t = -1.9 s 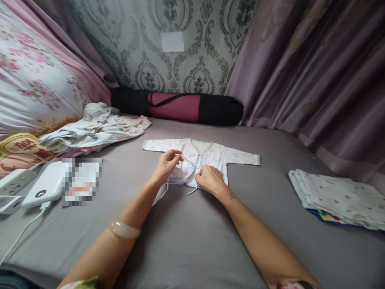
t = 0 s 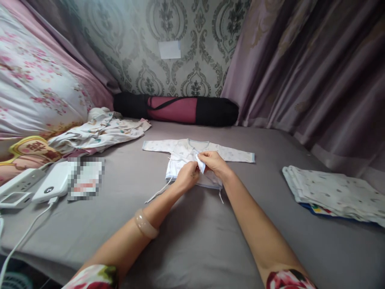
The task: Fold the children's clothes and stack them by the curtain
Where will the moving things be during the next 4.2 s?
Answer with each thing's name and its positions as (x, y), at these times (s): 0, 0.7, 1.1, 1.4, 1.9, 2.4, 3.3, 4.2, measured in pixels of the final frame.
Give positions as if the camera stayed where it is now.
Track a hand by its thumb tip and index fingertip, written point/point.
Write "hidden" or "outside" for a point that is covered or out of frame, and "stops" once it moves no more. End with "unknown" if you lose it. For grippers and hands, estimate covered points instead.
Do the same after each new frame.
left hand: (197, 170)/(200, 172) (171, 176)/(175, 172) (170, 179)/(171, 174) (170, 176)/(171, 170) (165, 176)/(169, 173) (163, 175)/(166, 175) (191, 182)/(188, 178) (187, 180)/(190, 184)
right hand: (197, 156)/(198, 160) (197, 160)/(194, 163) (222, 178)/(219, 172) (220, 190)/(217, 175) (224, 187)/(221, 179) (227, 188)/(222, 182) (196, 176)/(193, 172) (195, 175)/(195, 184)

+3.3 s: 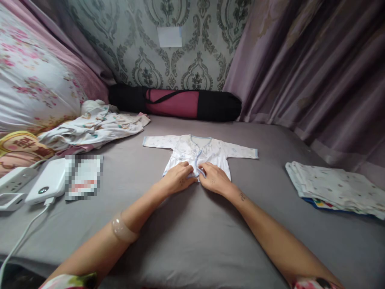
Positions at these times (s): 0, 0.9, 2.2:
left hand: (196, 178)/(193, 175) (192, 177)/(195, 180) (195, 147)/(200, 147)
right hand: (201, 173)/(197, 169) (200, 172)/(200, 181) (203, 145)/(199, 147)

